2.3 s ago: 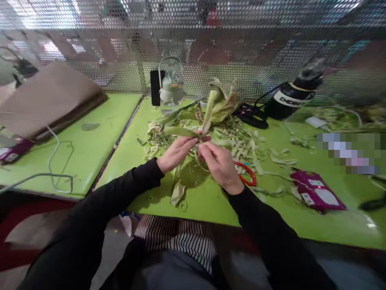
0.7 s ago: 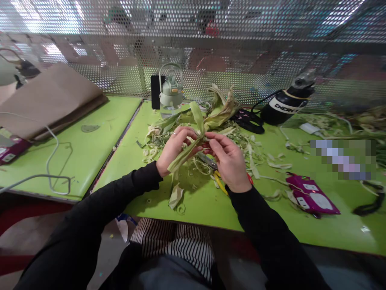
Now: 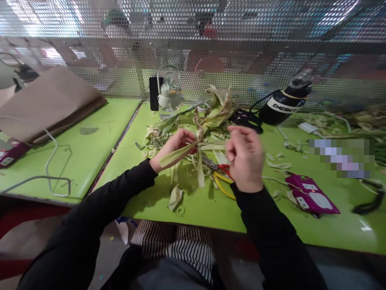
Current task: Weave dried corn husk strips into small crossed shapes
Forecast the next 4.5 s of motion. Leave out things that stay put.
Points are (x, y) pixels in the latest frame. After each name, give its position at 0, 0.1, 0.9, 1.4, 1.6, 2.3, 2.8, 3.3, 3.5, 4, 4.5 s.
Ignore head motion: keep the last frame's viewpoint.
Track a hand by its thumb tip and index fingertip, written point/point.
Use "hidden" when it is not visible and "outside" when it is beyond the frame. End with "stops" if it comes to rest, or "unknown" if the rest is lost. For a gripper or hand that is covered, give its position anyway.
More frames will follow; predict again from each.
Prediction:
woven corn husk strip piece: (198, 145) (202, 147) (203, 150) (206, 154) (204, 157) (207, 169) (202, 152) (203, 159) (204, 163) (205, 157) (199, 150)
left hand: (200, 148)/(194, 140) (202, 154)/(196, 145) (204, 155)/(199, 146) (205, 158)/(205, 155) (205, 157)/(208, 161) (208, 166)/(212, 168) (200, 156)/(194, 147) (205, 165)/(201, 157) (208, 168)/(201, 161) (205, 159)/(201, 155) (201, 155)/(194, 148)
right hand: (234, 131)/(226, 130) (235, 127)/(225, 133) (202, 146)/(209, 150) (206, 142)/(213, 150) (205, 144)/(214, 152) (201, 144)/(209, 151) (202, 143)/(204, 146) (201, 144)/(204, 149) (200, 145)/(205, 151) (203, 140)/(198, 150) (198, 145)/(202, 150)

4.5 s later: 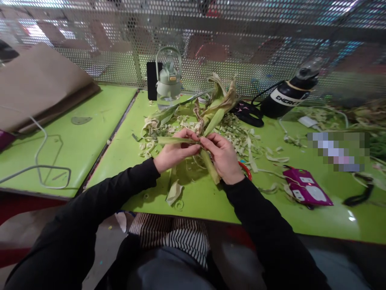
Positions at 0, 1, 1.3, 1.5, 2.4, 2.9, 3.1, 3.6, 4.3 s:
woven corn husk strip piece: (200, 143) (192, 131) (193, 135) (196, 135) (202, 143) (200, 139) stops
left hand: (203, 147)/(196, 140) (192, 137)/(192, 129) (190, 137)/(190, 131) (189, 138)/(197, 139) (204, 149)/(203, 149) (202, 148)/(202, 148) (195, 141)/(196, 138) stops
right hand: (200, 137)/(204, 143) (205, 133)/(198, 141) (206, 136)/(199, 136) (210, 134)/(201, 133) (202, 137)/(197, 139) (205, 133)/(200, 136) (200, 138)/(205, 140) (198, 144)/(198, 144) (201, 139)/(201, 140)

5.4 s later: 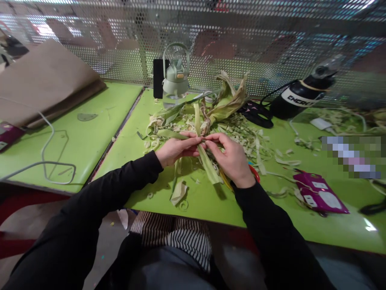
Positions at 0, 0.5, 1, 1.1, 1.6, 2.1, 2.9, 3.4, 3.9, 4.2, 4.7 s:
woven corn husk strip piece: (201, 140) (200, 144) (202, 135) (204, 136) (199, 146) (195, 150) (208, 151) (199, 136) (205, 138) (204, 137) (202, 143)
left hand: (201, 139)/(197, 140) (205, 142)/(197, 143) (196, 138)/(205, 134) (200, 140)/(205, 137) (203, 150)/(205, 153) (205, 151)/(209, 149) (208, 152)/(208, 154) (197, 137)/(202, 132) (201, 141)/(203, 138) (200, 138)/(206, 137) (204, 143)/(200, 144)
right hand: (207, 141)/(204, 142) (207, 143)/(209, 149) (215, 137)/(214, 136) (207, 142)/(207, 136) (199, 149)/(194, 146) (195, 153)/(188, 150) (207, 140)/(211, 149) (200, 144)/(207, 149) (196, 152)/(202, 164) (207, 145)/(204, 153) (207, 143)/(210, 153)

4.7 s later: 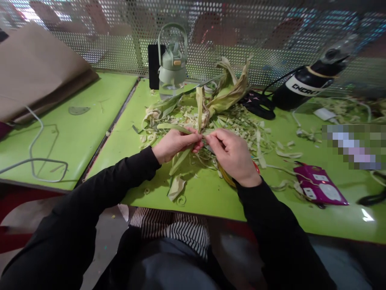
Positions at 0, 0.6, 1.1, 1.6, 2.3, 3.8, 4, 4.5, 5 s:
woven corn husk strip piece: (200, 135) (199, 129) (203, 132) (205, 134) (196, 135) (195, 140) (194, 143) (201, 141) (201, 143)
left hand: (203, 135)/(198, 137) (194, 125)/(198, 127) (199, 128)/(201, 131) (203, 140)/(205, 137) (193, 141)/(195, 138) (197, 152)/(192, 155) (198, 157)/(195, 157) (207, 153)/(201, 157) (206, 152)/(200, 158)
right hand: (206, 136)/(209, 146) (200, 143)/(192, 140) (207, 139)/(201, 136) (209, 131)/(206, 134) (201, 142)/(200, 141) (197, 146)/(191, 141) (195, 148)/(193, 147) (196, 141)/(202, 138) (206, 138)/(198, 133)

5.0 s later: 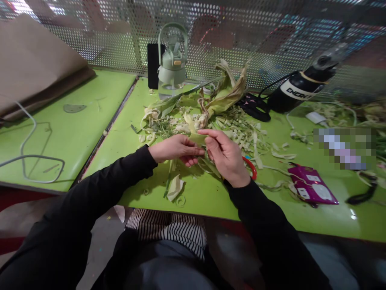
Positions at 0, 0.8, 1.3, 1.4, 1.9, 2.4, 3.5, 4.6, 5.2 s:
woven corn husk strip piece: (201, 143) (200, 146) (200, 149) (200, 149) (200, 150) (203, 144) (201, 142) (201, 132) (200, 133)
left hand: (205, 152)/(199, 159) (203, 149)/(198, 153) (197, 155)/(202, 151) (197, 156)/(201, 152) (196, 157)/(201, 156) (199, 151)/(205, 149) (197, 150)/(203, 146) (200, 137)/(200, 131) (204, 137)/(208, 130)
right hand: (206, 139)/(198, 134) (204, 145)/(199, 148) (204, 148)/(201, 150) (205, 149)/(202, 151) (204, 151)/(203, 152) (206, 143)/(205, 146) (206, 145)/(202, 144) (196, 140)/(196, 148) (193, 156)/(197, 162)

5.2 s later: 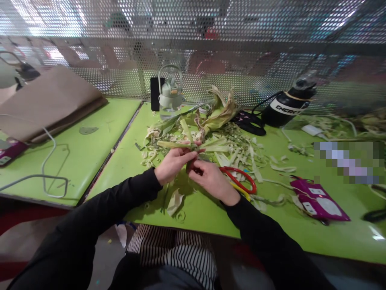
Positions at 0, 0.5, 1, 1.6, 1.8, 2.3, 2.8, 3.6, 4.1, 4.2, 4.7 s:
woven corn husk strip piece: (195, 149) (197, 149) (200, 158) (204, 179) (205, 175) (195, 149) (197, 155) (202, 155) (196, 151) (196, 150) (194, 147)
left hand: (198, 152)/(201, 146) (200, 156)/(201, 157) (209, 164)/(203, 167) (210, 176)/(210, 193) (213, 175)/(210, 190) (194, 144)/(205, 152) (197, 150)/(204, 159) (200, 154)/(203, 158) (196, 155)/(195, 156) (196, 153)/(195, 158) (195, 149)/(194, 151)
right hand: (190, 170)/(194, 176) (206, 145)/(203, 148) (208, 147)/(201, 148) (200, 164)/(195, 168) (200, 155)/(200, 160) (210, 143)/(208, 140) (203, 147)/(202, 152) (221, 136)/(215, 149) (196, 158)/(201, 171) (195, 160)/(203, 174) (191, 166)/(204, 180)

